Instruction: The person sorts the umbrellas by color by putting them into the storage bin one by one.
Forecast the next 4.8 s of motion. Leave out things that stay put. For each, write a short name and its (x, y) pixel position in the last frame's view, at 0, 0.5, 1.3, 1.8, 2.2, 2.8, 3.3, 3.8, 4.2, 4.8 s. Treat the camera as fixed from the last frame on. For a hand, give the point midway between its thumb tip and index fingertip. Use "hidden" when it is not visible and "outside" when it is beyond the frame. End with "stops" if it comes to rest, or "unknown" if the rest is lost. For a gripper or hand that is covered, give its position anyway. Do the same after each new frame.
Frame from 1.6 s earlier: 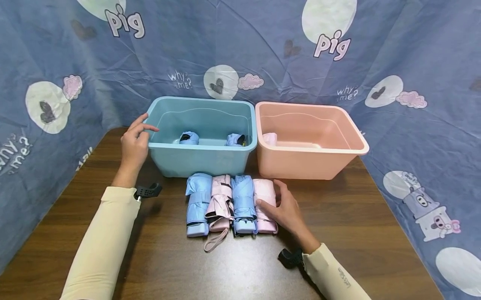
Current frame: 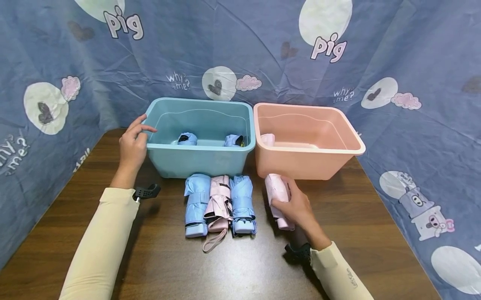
neatly rolled pink umbrella: (279, 200) (284, 192) (302, 128) (298, 118) (296, 123) (297, 129) (294, 144) stops
right hand: (270, 188) (276, 179) (298, 117) (294, 107) (290, 114) (291, 121) (290, 120) (289, 119) (290, 115) (288, 111)

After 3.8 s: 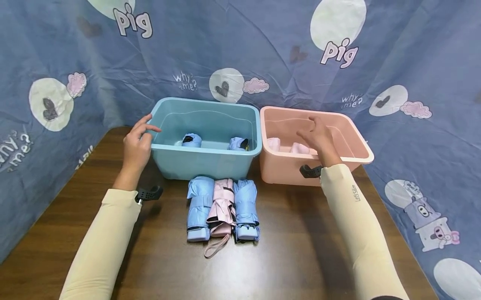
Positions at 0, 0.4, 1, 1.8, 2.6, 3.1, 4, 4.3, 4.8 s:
blue folded umbrella: (246, 210) (246, 210) (246, 210) (246, 210) (246, 210) (246, 210) (248, 210) (249, 209) (253, 202)
right hand: (297, 123) (298, 119) (298, 116) (273, 155) (240, 192) (235, 196) (234, 196) (237, 196) (241, 188)

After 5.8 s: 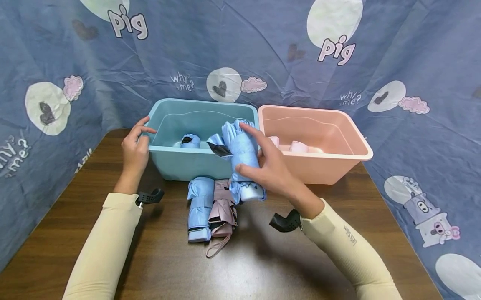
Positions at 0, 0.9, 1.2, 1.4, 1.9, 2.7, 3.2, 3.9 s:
blue folded umbrella: (243, 160) (229, 118) (225, 122) (225, 124) (224, 129) (224, 131) (210, 141) (210, 141)
right hand: (231, 145) (220, 101) (218, 106) (217, 110) (214, 118) stops

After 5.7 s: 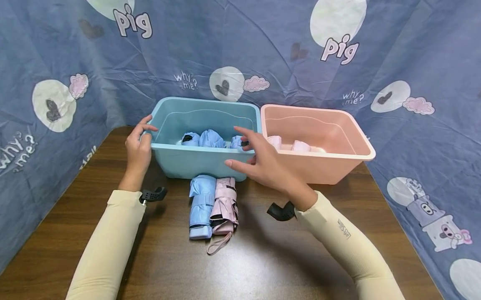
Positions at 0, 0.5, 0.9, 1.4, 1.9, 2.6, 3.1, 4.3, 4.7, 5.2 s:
pink and black umbrella with wrist strap: (225, 206) (225, 206) (225, 206) (225, 206) (224, 205) (224, 205) (225, 205) (228, 200) (239, 194) (282, 162)
right hand: (224, 144) (223, 173) (222, 185) (220, 190) (217, 193) (213, 196) (215, 197) (221, 190) (233, 184) (278, 151)

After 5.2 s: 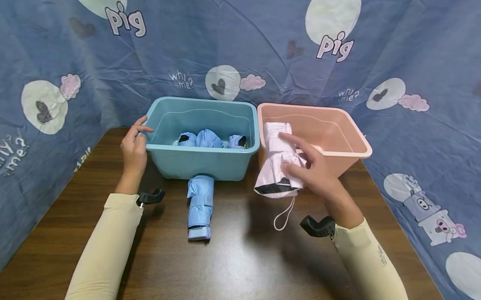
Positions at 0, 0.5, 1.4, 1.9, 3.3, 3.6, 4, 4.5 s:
pink and black umbrella with wrist strap: (280, 161) (313, 126) (325, 124) (322, 131) (319, 145) stops
right hand: (275, 150) (308, 118) (320, 115) (315, 123) (318, 121) (319, 117) (311, 115) (288, 120)

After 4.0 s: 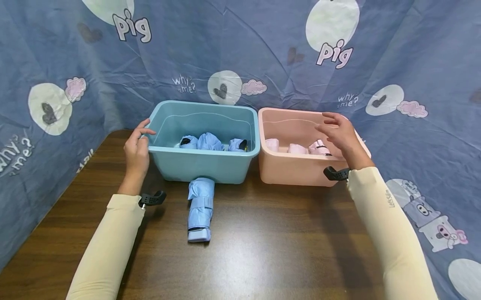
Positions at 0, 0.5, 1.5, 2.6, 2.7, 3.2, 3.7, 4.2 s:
right hand: (311, 119) (288, 124) (237, 160) (200, 192) (198, 193) (192, 192) (191, 194) (195, 193)

